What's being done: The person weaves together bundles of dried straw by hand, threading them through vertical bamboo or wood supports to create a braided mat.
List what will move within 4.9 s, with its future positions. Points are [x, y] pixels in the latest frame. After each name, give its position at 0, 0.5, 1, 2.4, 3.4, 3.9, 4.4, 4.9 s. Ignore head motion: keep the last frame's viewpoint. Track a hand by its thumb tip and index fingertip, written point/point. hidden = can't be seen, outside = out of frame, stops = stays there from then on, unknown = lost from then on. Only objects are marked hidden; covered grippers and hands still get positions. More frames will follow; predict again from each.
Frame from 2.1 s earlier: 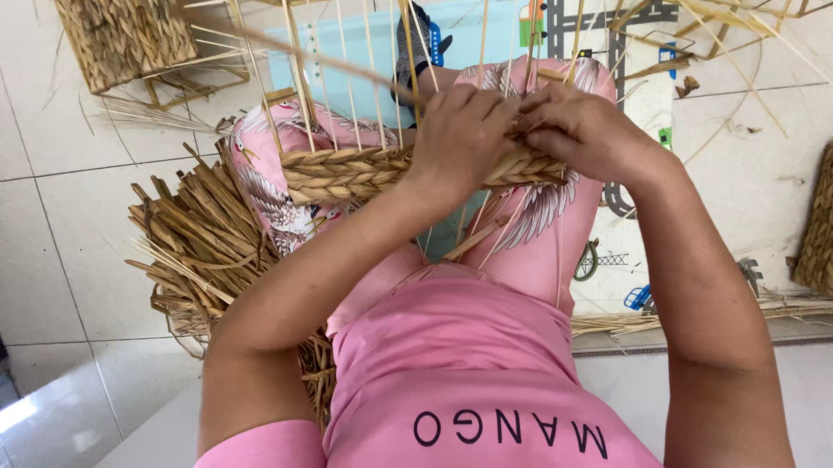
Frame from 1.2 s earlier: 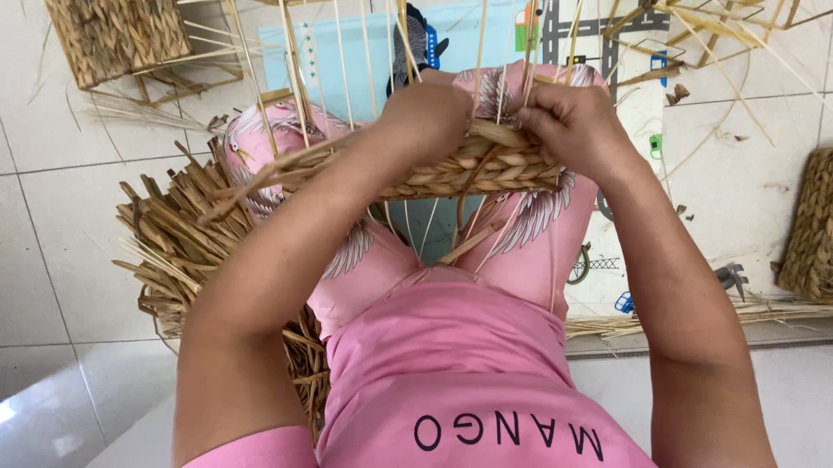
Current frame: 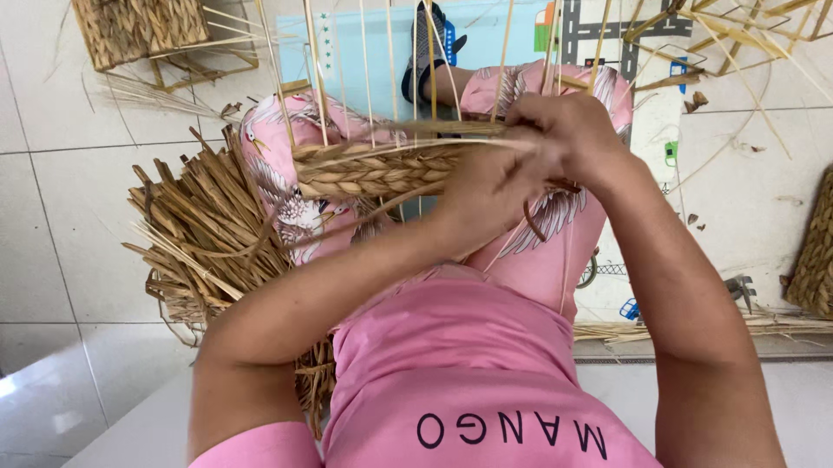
long dried straw weaving strands: [423, 130] [387, 191] [489, 126] [470, 159] [447, 118] [382, 146] [337, 144] [449, 152]
left hand: [538, 142]/[543, 149] [502, 139]/[493, 117] [465, 125]/[473, 113] [460, 135]/[455, 123] [434, 134]/[432, 120] [447, 83]/[447, 97] [440, 134]/[438, 118] [451, 160]/[433, 156]
right hand: [521, 135]/[517, 122] [521, 113]/[515, 110] [519, 111]/[516, 106] [493, 128]/[487, 120] [468, 133]/[475, 124] [491, 134]/[491, 123] [473, 138]/[462, 129] [473, 112]/[466, 110]

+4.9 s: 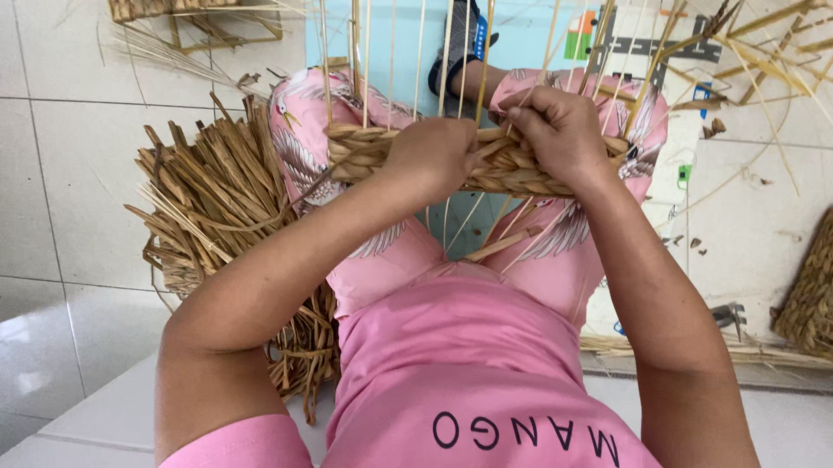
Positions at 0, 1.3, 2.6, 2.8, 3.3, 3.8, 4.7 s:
long dried straw weaving strands: [484, 149] [392, 107] [441, 113] [424, 120] [418, 64] [361, 130] [449, 129]
left hand: [487, 157]/[467, 151] [474, 142]/[482, 125] [403, 117]/[404, 102] [387, 111]/[376, 101] [462, 126]/[461, 114] [488, 118]/[495, 95] [428, 120]/[425, 114]
right hand: [514, 113]/[507, 109] [491, 123]/[494, 113] [495, 122]/[494, 114] [494, 112]/[498, 101] [483, 136]/[489, 125] [478, 148]/[462, 126] [471, 108]/[477, 99]

